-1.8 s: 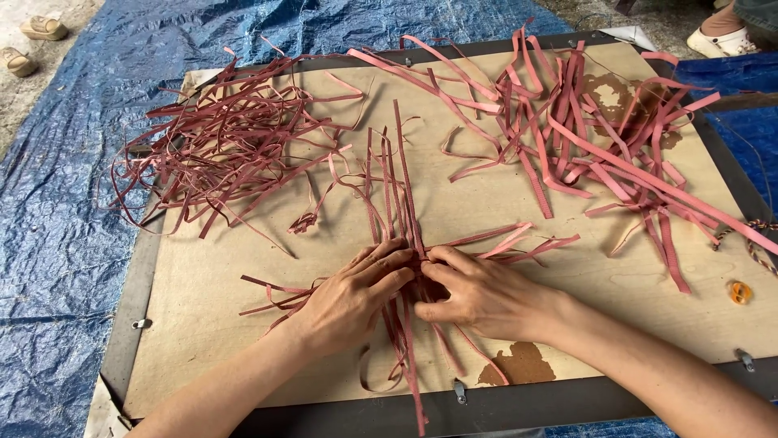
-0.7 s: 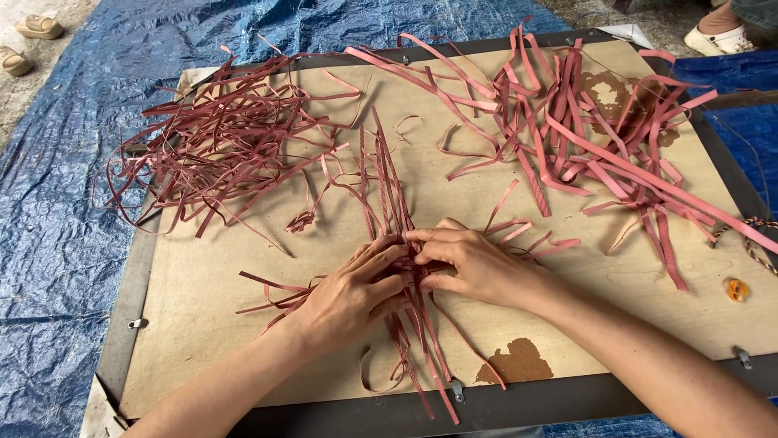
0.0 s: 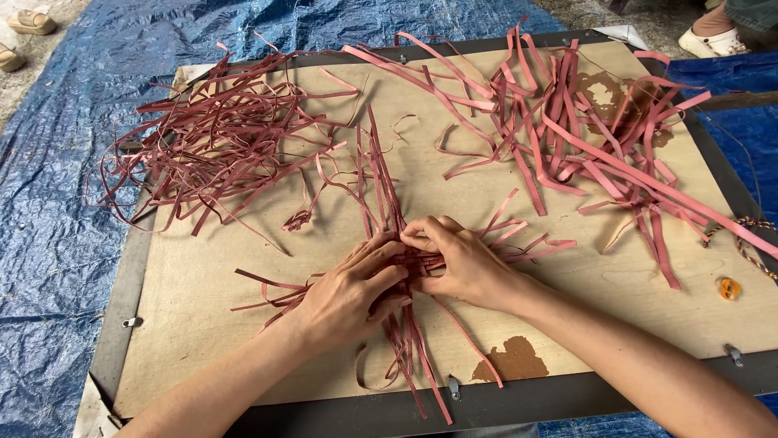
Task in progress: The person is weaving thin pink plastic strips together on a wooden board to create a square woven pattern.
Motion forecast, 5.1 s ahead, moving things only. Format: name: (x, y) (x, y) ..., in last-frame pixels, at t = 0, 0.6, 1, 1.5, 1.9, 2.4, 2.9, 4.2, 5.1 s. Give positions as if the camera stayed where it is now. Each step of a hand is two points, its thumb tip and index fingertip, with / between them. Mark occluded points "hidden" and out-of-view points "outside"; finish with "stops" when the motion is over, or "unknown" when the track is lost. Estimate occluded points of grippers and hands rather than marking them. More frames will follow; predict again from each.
left hand: (404, 297)/(401, 275) (403, 299)/(414, 269) (401, 299)/(416, 255) (401, 300)/(414, 248) (403, 310)/(408, 233) (409, 307)/(418, 273) stops
right hand: (413, 285)/(403, 236) (428, 282)/(417, 252) (421, 282)/(410, 239) (428, 285)/(412, 240) (425, 286)/(413, 239) (438, 275)/(417, 240) (427, 277)/(417, 234) (428, 283)/(420, 246) (430, 278)/(425, 262)

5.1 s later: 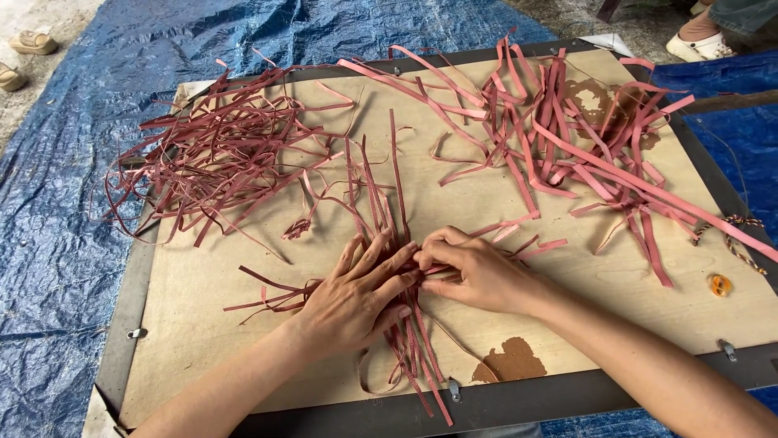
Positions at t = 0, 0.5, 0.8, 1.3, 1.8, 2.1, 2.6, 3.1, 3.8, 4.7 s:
left hand: (408, 308)/(416, 277) (407, 305)/(415, 276) (409, 307)/(417, 276) (411, 310)/(418, 277) (411, 310)/(419, 282) (411, 310)/(416, 281) (396, 295)/(424, 276) (371, 297)/(425, 276) (381, 292)/(427, 279) (383, 289)/(428, 279)
right hand: (429, 282)/(424, 268) (406, 222)/(400, 203) (417, 240)/(407, 219) (427, 292)/(411, 252) (436, 272)/(428, 259) (429, 312)/(434, 306) (410, 359)/(399, 343) (413, 362)/(405, 356) (415, 378)/(404, 365) (412, 307)/(415, 309)

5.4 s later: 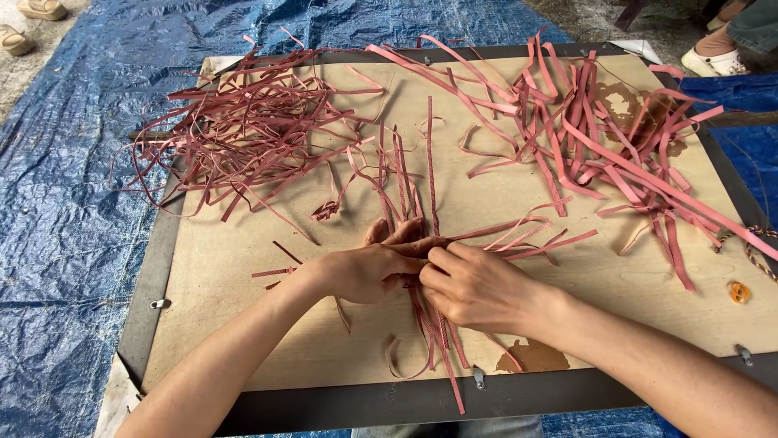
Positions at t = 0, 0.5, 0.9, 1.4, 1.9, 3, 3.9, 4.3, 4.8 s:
left hand: (399, 283)/(438, 273) (403, 283)/(437, 263) (391, 280)/(440, 258) (390, 280)/(434, 264) (388, 280)/(425, 264) (389, 283)/(433, 264) (393, 280)/(435, 254) (388, 282)/(430, 258) (388, 283)/(418, 238)
right hand: (433, 286)/(441, 284) (421, 291)/(435, 290) (421, 297)/(434, 299) (420, 291)/(435, 296) (410, 296)/(429, 302) (425, 286)/(431, 296) (423, 299)/(432, 313) (416, 291)/(421, 300) (421, 275)/(416, 286)

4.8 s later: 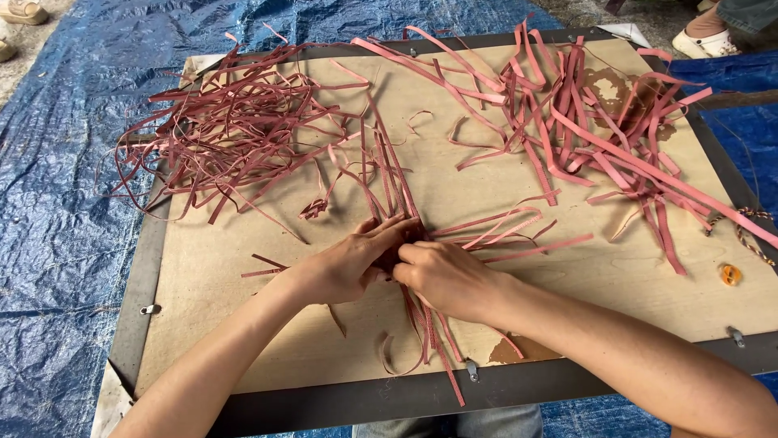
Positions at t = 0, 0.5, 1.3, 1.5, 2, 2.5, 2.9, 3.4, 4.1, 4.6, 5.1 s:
left hand: (380, 278)/(409, 232) (389, 282)/(385, 278) (399, 289)/(408, 282) (403, 292)/(406, 280) (386, 294)/(387, 289) (384, 293)/(390, 281) (387, 298)/(381, 298) (394, 294)/(401, 283) (389, 291)/(397, 276) (381, 305)/(385, 306) (385, 290)/(393, 276)
right hand: (413, 269)/(408, 280) (415, 272)/(405, 278) (411, 274)/(410, 262) (414, 273)/(409, 264) (420, 274)/(403, 276) (420, 281)/(408, 280) (414, 282)/(411, 283) (426, 296)/(424, 293) (421, 279)/(413, 273) (418, 282)/(397, 273) (408, 277)/(402, 270)

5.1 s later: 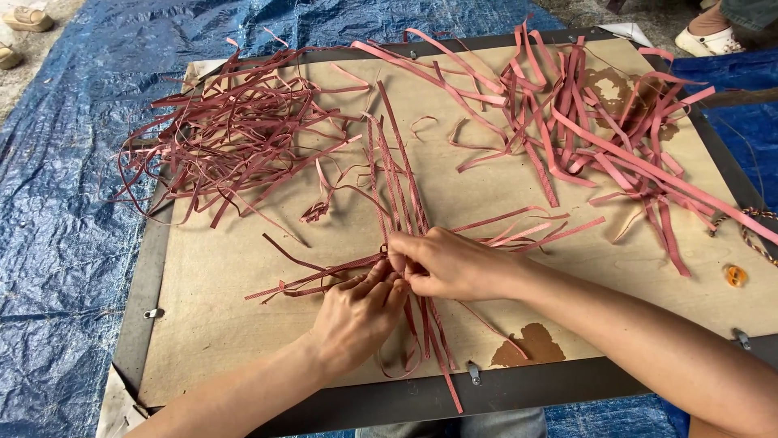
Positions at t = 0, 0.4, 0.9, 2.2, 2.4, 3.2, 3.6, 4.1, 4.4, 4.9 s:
left hand: (389, 291)/(397, 277) (388, 296)/(394, 278) (387, 299)/(390, 279) (400, 300)/(389, 281) (402, 301)/(383, 268) (399, 307)/(386, 271) (400, 303)/(385, 282) (388, 283)/(398, 271) (412, 308)/(413, 297) (412, 303)/(415, 288)
right hand: (412, 278)/(406, 271) (418, 288)/(409, 292) (424, 317)/(432, 318) (418, 287)/(404, 281) (415, 289)/(407, 283) (412, 282)/(413, 276) (415, 285)/(414, 279) (415, 282)/(416, 280) (423, 271)/(411, 276) (438, 276)/(433, 278)

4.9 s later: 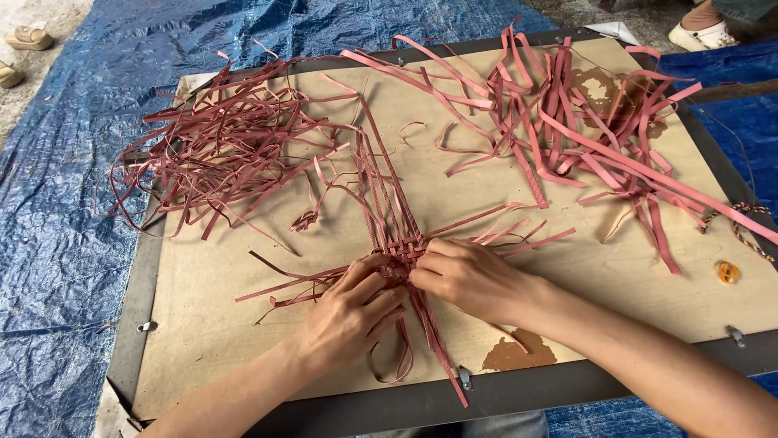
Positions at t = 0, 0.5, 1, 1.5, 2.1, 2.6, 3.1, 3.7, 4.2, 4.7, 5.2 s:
left hand: (402, 308)/(404, 292) (400, 310)/(402, 297) (400, 314)/(402, 301) (399, 312)/(416, 295) (399, 314)/(409, 298) (397, 316)/(415, 295) (395, 314)/(422, 278) (394, 318)/(413, 297) stops
right hand: (428, 280)/(423, 282) (431, 285)/(417, 277) (427, 307)/(418, 287) (428, 293)/(415, 290) (438, 353)/(431, 336) (446, 305)/(426, 301) (439, 290)/(428, 287) (433, 276)/(432, 274) (438, 272)/(428, 252) (435, 278)/(417, 252) (439, 276)/(415, 253)

